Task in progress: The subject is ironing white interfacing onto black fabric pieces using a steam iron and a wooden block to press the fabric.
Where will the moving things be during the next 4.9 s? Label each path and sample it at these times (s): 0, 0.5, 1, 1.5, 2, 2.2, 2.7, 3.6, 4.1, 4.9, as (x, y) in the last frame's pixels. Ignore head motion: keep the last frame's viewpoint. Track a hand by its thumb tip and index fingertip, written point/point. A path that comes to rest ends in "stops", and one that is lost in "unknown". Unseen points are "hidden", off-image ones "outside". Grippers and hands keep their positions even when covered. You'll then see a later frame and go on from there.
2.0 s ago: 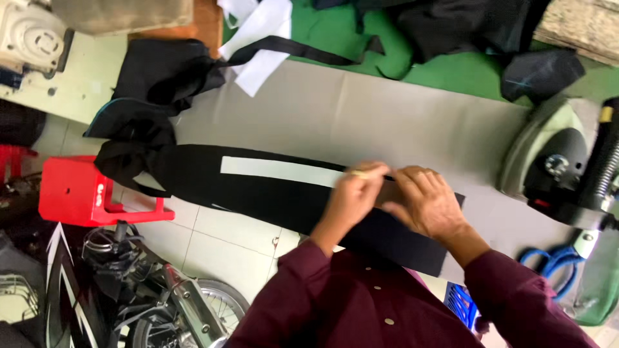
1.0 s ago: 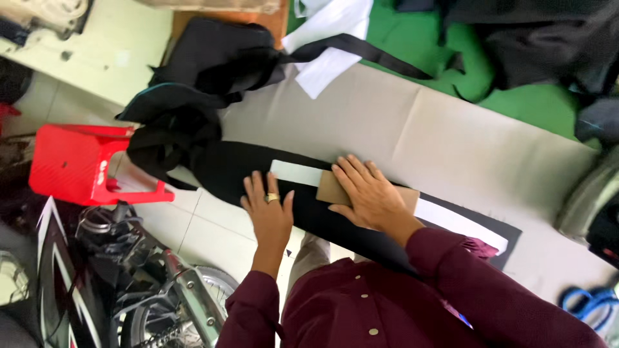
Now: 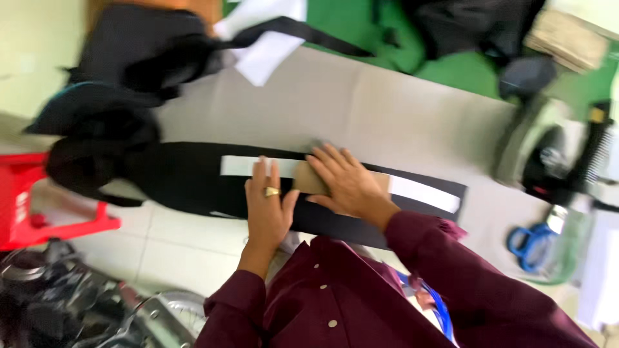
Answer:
wooden pressing block: (339, 182) (452, 199) (457, 208) (381, 187) (255, 169) (222, 164) (377, 176) (459, 194) (386, 185) (323, 166)
left hand: (297, 190)/(275, 162) (386, 197)/(388, 175) (401, 176)/(400, 180) (273, 191)/(256, 179) (227, 211)/(212, 194) (205, 210)/(189, 193) (330, 183)/(335, 174) (402, 194)/(399, 187) (282, 184)/(251, 164) (274, 175)/(248, 150)
right hand: (310, 203)/(308, 158) (438, 206)/(462, 173) (436, 215)/(458, 177) (351, 203)/(357, 161) (222, 190)/(213, 147) (187, 185)/(179, 140) (350, 171)/(376, 139) (447, 194)/(486, 181) (356, 203)/(362, 160) (297, 178)/(301, 142)

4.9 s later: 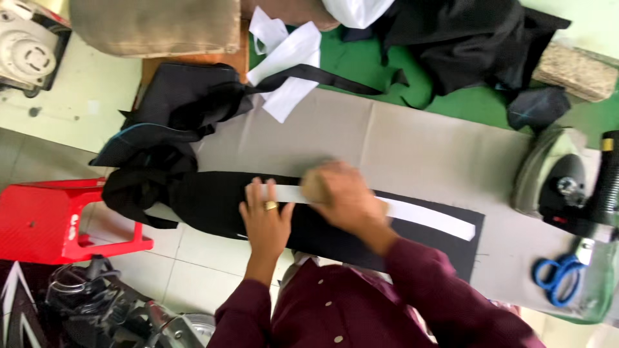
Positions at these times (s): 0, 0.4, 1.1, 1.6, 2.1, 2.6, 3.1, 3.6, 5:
wooden pressing block: (339, 195) (476, 229) (406, 186) (421, 131) (414, 129) stops
black fabric piece with white strips: (305, 220) (305, 220) (305, 220) (306, 221) (400, 223) (408, 245) (505, 229) (556, 209) (278, 179)
left hand: (293, 203)/(270, 181) (284, 200)/(252, 184) (198, 217)/(187, 228) (205, 226)/(203, 233) (441, 298)/(448, 281) (379, 268)/(377, 250) (455, 300)/(454, 256) (442, 263)/(437, 258) (324, 201)/(328, 195)
right hand: (313, 207)/(318, 174) (464, 230)/(499, 213) (376, 203)/(379, 162) (375, 154)/(388, 118) (412, 146)/(402, 135) (451, 264)/(459, 253) unknown

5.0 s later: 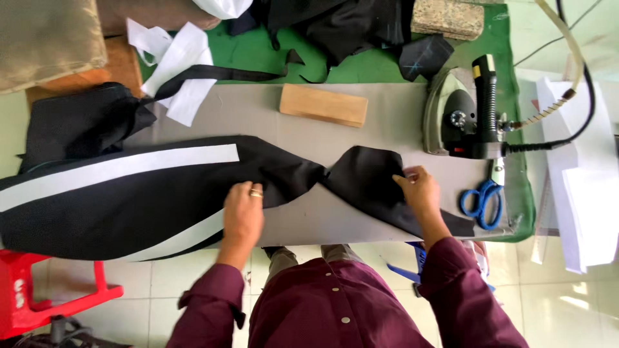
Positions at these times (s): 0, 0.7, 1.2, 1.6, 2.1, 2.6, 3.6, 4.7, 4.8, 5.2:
black fabric piece with white strips: (218, 189) (209, 191) (215, 209) (221, 206) (292, 181) (176, 121) (206, 183) stops
steam iron: (466, 114) (466, 114) (466, 114) (466, 114) (466, 114) (466, 114) (466, 114) (412, 152) (364, 168) (235, 163)
left hand: (256, 195)/(258, 189) (167, 197)/(178, 181) (199, 234)/(208, 216) (190, 233)/(200, 218) (154, 235)/(153, 221) outside (290, 142)/(286, 136) (249, 195)/(226, 177) (230, 193)/(206, 176) (203, 189)/(182, 175)
right hand: (394, 179)/(410, 171) (387, 206)/(385, 202) (395, 190)/(395, 182) (403, 164)/(401, 148) (490, 138)/(488, 110) (389, 176)/(381, 173) (390, 183)/(401, 179) (410, 134)/(436, 161) (367, 162)/(395, 171) (259, 173)/(285, 165)

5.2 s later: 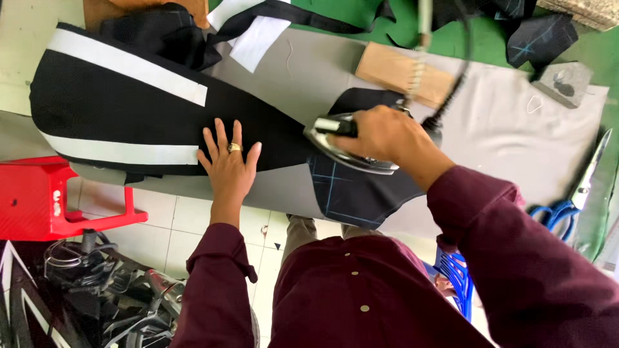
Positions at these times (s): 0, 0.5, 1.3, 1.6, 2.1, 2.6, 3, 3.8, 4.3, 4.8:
steam iron: (368, 143) (373, 193) (386, 134) (430, 130) (387, 130) (375, 178) (361, 208) (519, 187) (445, 153) (375, 182)
left hand: (257, 144)/(235, 123) (243, 139)/(234, 124) (270, 135)/(252, 117) (274, 135)/(252, 115) (275, 136)/(253, 116) (267, 131)/(252, 115) (267, 134)/(252, 115) (274, 136)/(253, 115) (276, 138)/(252, 115) (268, 126)/(254, 116)
right hand: (331, 143)/(357, 139) (350, 229)/(370, 202) (355, 107)/(386, 117) (409, 95)/(434, 112) (357, 105)/(385, 117) (335, 211)/(357, 185) (310, 230)/(337, 216) (497, 152)/(511, 176) (408, 154)/(430, 147) (329, 210)/(350, 188)

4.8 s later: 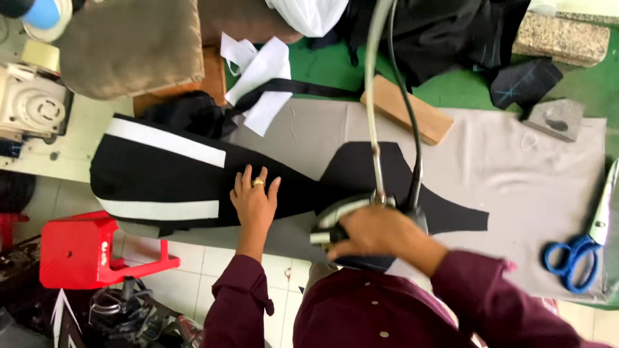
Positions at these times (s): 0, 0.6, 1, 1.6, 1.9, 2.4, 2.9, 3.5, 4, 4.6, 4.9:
steam iron: (366, 227) (426, 219) (464, 222) (498, 217) (566, 176) (569, 172) stops
white interfacing rectangle: hidden hidden hidden (256, 76) (357, 140) (386, 206) (384, 216) (375, 200) (400, 191) (396, 212) (376, 207)
white interfacing rectangle: hidden hidden hidden (255, 74) (356, 140) (373, 212) (378, 213) (369, 198) (343, 184) (272, 143) (272, 143)
left hand: (277, 178)/(265, 170) (244, 89)/(236, 77) (250, 89)/(246, 77) (235, 73)/(237, 54) (333, 162)/(340, 156) (334, 218)/(332, 213) (348, 205)/(338, 197) (337, 191)/(328, 184) (306, 173)/(297, 166) (391, 250)/(373, 174) (373, 207)/(364, 190)
right hand: (326, 255)/(349, 233) (404, 217)/(432, 216) (451, 198)/(471, 214) (498, 176)/(509, 206) (594, 134)/(575, 172) (465, 190)/(469, 183) (404, 221)/(406, 200) (402, 190)/(406, 188) (420, 188)/(422, 186) (406, 211)/(395, 202) (394, 199)/(387, 190)

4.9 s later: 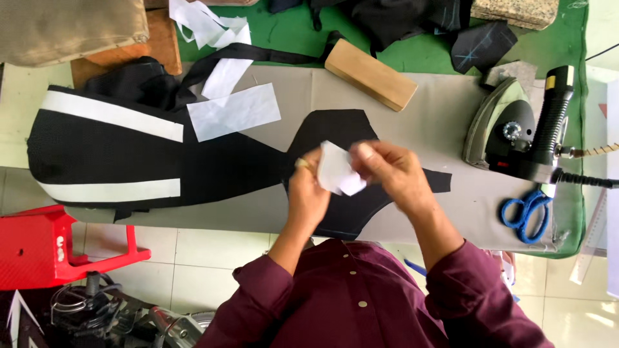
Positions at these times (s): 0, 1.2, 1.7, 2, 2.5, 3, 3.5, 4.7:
steam iron: (519, 129) (519, 129) (519, 129) (519, 129) (519, 129) (446, 178) (353, 192) (321, 197)
white interfacing rectangle: (340, 169) (342, 187) (339, 188) stops
left hand: (339, 172)/(329, 154) (317, 177)/(308, 175) (310, 185)/(295, 164) (302, 178)/(295, 156) (322, 210)/(315, 186) (341, 212)/(320, 181) (323, 207)/(293, 179) (258, 182)/(236, 166)
right hand: (357, 159)/(351, 151) (360, 209)/(362, 198) (365, 194)/(377, 194) (373, 189)/(379, 191) (535, 110)/(579, 106) (452, 152)/(452, 169) (330, 191)/(355, 182) (287, 188)/(317, 188)

